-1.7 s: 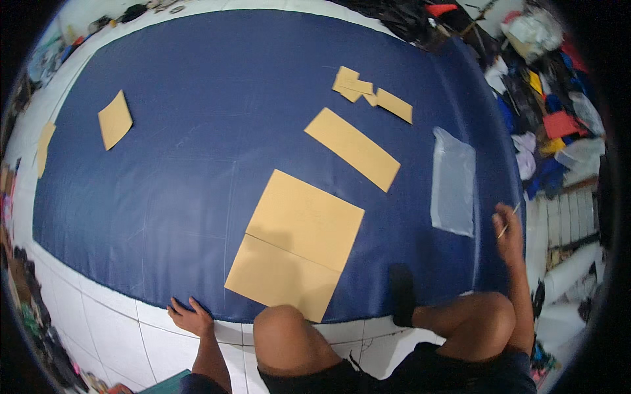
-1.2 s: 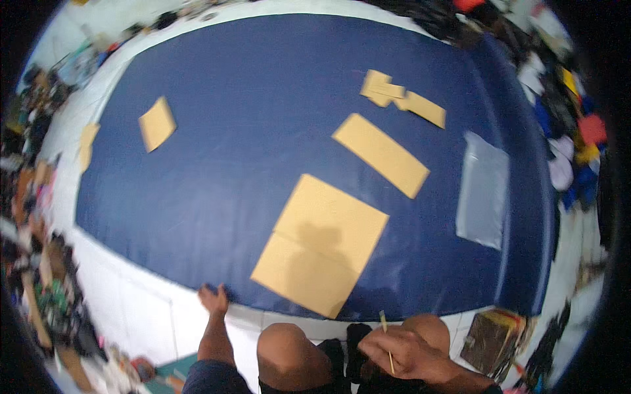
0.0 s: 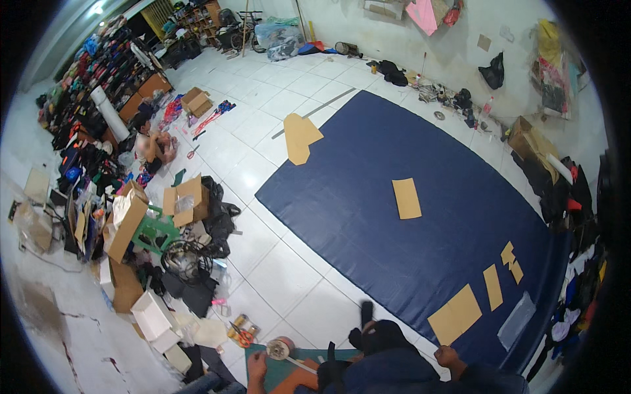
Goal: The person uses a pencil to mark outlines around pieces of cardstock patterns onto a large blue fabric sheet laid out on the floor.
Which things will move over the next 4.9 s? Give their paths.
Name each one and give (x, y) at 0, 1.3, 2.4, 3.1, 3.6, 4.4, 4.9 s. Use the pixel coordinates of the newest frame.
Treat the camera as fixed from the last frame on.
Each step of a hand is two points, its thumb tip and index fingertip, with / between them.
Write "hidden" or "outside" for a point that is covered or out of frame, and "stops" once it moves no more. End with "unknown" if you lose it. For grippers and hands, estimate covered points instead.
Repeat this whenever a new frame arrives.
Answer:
left hand: (267, 353)/(265, 353) (176, 166)/(178, 171) (187, 132)/(187, 135) (212, 101)/(211, 105) (202, 99)/(200, 102) (235, 71)/(234, 73) (257, 54)/(255, 58)
right hand: (439, 352)/(442, 351) (292, 180)/(296, 187) (266, 115)/(270, 121) (261, 137)/(265, 145) (264, 100)/(267, 107) (280, 87)/(281, 94) (303, 57)/(304, 62)

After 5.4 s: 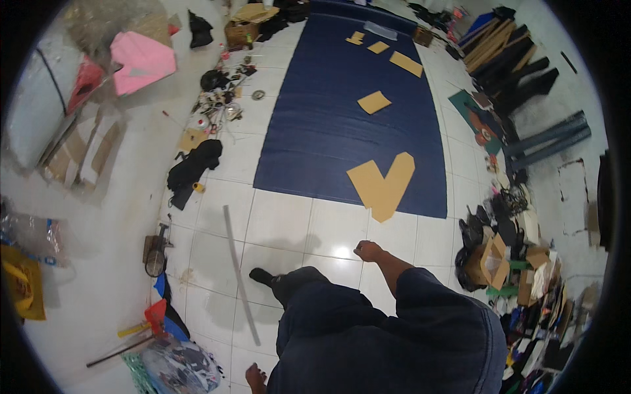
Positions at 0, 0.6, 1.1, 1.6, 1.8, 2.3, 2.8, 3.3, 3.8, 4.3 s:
yellow pencil: hidden hidden hidden hidden hidden (413, 220) (406, 240) (399, 296) (388, 335) (389, 341)
large blue fabric sheet: (355, 106) (355, 106) (355, 106) (350, 188) (347, 182) (379, 171) (369, 183) (364, 227) (353, 260) (351, 265)
V-shaped cardstock pattern: (381, 188) (381, 188) (381, 188) (369, 201) (372, 199) (381, 203) (371, 221) (364, 275) (353, 317) (352, 319)
left hand: (255, 362)/(259, 365) (283, 298)/(278, 296) (329, 234)/(328, 223) (323, 188)/(325, 181) (328, 189)/(329, 183) (327, 214)/(329, 211) (318, 235)/(321, 233) (312, 292)/(314, 290) (302, 334)/(304, 331) (299, 339)/(302, 333)
right hand: (352, 253)/(358, 251) (390, 273)/(392, 272) (412, 245)/(412, 240) (409, 213)/(410, 209) (409, 214)/(410, 209) (409, 226)/(409, 225) (403, 247)/(403, 246) (395, 300)/(395, 299) (384, 340)/(384, 338) (383, 345)/(384, 341)

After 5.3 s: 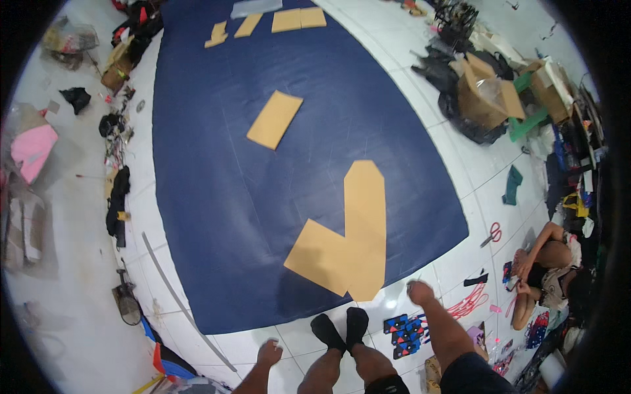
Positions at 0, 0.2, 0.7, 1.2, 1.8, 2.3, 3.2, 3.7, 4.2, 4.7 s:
left hand: (284, 348)/(279, 342) (266, 387)/(262, 382) (222, 335)/(219, 334) (355, 286)/(344, 291) (392, 106)/(384, 121) outside outside outside outside outside
right hand: (411, 292)/(412, 290) (427, 353)/(429, 352) (450, 354)/(449, 350) (525, 135)/(523, 140) (532, 108)/(531, 113) (504, 90)/(506, 96) outside outside outside (262, 20)/(255, 22)

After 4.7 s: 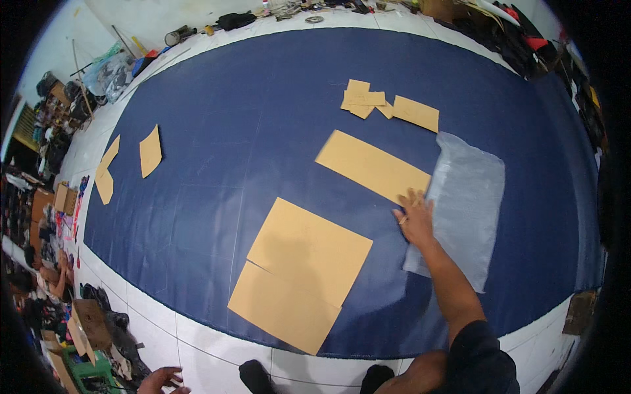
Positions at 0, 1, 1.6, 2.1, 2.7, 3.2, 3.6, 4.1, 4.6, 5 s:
yellow pencil: (400, 338) (420, 222) (407, 297) (401, 280) (372, 293) (445, 315) (348, 325) (357, 321) stops
rectangular cardstock pattern marked XL: (285, 306) (285, 306) (285, 306) (285, 306) (285, 306) (285, 306) (284, 305) (291, 309) (319, 310) (282, 316)
wide rectangular cardstock pattern: (310, 250) (310, 250) (310, 250) (310, 250) (336, 245) (444, 274) stops
long cardstock strip: (374, 166) (486, 196) stops
clear plastic bag: (461, 212) (533, 253) stops
left hand: (185, 388)/(180, 371) (144, 368)/(141, 361) (212, 311)/(201, 296) (211, 316)/(198, 299) (203, 317)/(196, 297) (223, 309)/(217, 295) (245, 302)/(238, 285) (239, 311)/(237, 297) (228, 313)/(228, 297) (233, 312)/(234, 293)
right hand: (398, 213)/(405, 196) (406, 222)/(415, 209) (391, 305)/(396, 289) (384, 289)/(394, 269) (356, 302)/(364, 281) (428, 313)/(442, 303) (328, 330)/(344, 314) (339, 318)/(347, 313) (371, 318)/(379, 309) (338, 326)/(348, 310)

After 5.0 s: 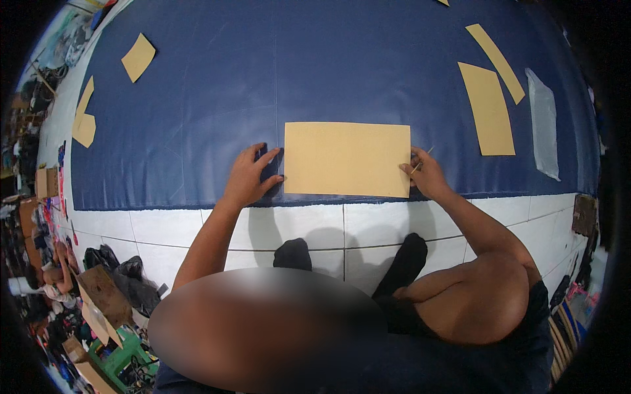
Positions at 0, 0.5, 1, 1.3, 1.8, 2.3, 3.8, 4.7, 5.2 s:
yellow pencil: (420, 163) (410, 173) (409, 173) (417, 164) (422, 180) (413, 183) (420, 167) (424, 176) (429, 167)
rectangular cardstock pattern marked XL: (347, 159) (340, 159) (344, 159) (341, 159) (339, 160) (339, 158) (340, 160) (320, 134) (342, 149)
left hand: (278, 179)/(277, 151) (276, 184)/(274, 155) (278, 188)/(278, 154) (276, 186)/(275, 155) (283, 182)/(281, 153) (284, 184)/(282, 152) (280, 184)/(278, 153) (222, 142)/(268, 134) (266, 167)/(263, 153)
right hand: (403, 167)/(407, 150) (399, 185)/(399, 163) (397, 189)/(395, 163) (402, 181)/(402, 157) (409, 198)/(404, 174) (405, 201)/(396, 176) (406, 177)/(405, 158) (404, 180)/(400, 177) (418, 169)/(414, 163)

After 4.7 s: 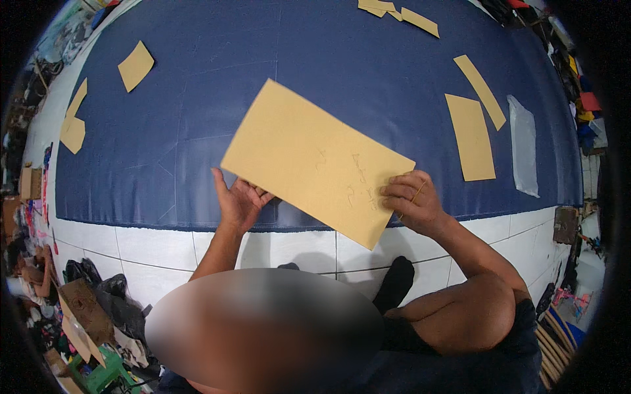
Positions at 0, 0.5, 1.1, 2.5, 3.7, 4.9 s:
yellow pencil: (411, 201) (414, 192) hidden (425, 174) (428, 186) (428, 188)
rectangular cardstock pattern marked XL: (315, 164) (332, 178) (339, 185) (334, 175) (325, 186) (327, 188)
left hand: (216, 167)/(260, 161) (259, 194)/(255, 180) (267, 206)/(262, 193) (252, 193)/(243, 170) (299, 241)/(300, 242) (304, 251)/(300, 256)
right hand: (393, 206)/(390, 203) (403, 194)/(401, 189) (403, 187)/(400, 184) (404, 183)/(404, 173) (416, 192)/(416, 184) (416, 194)/(417, 187)

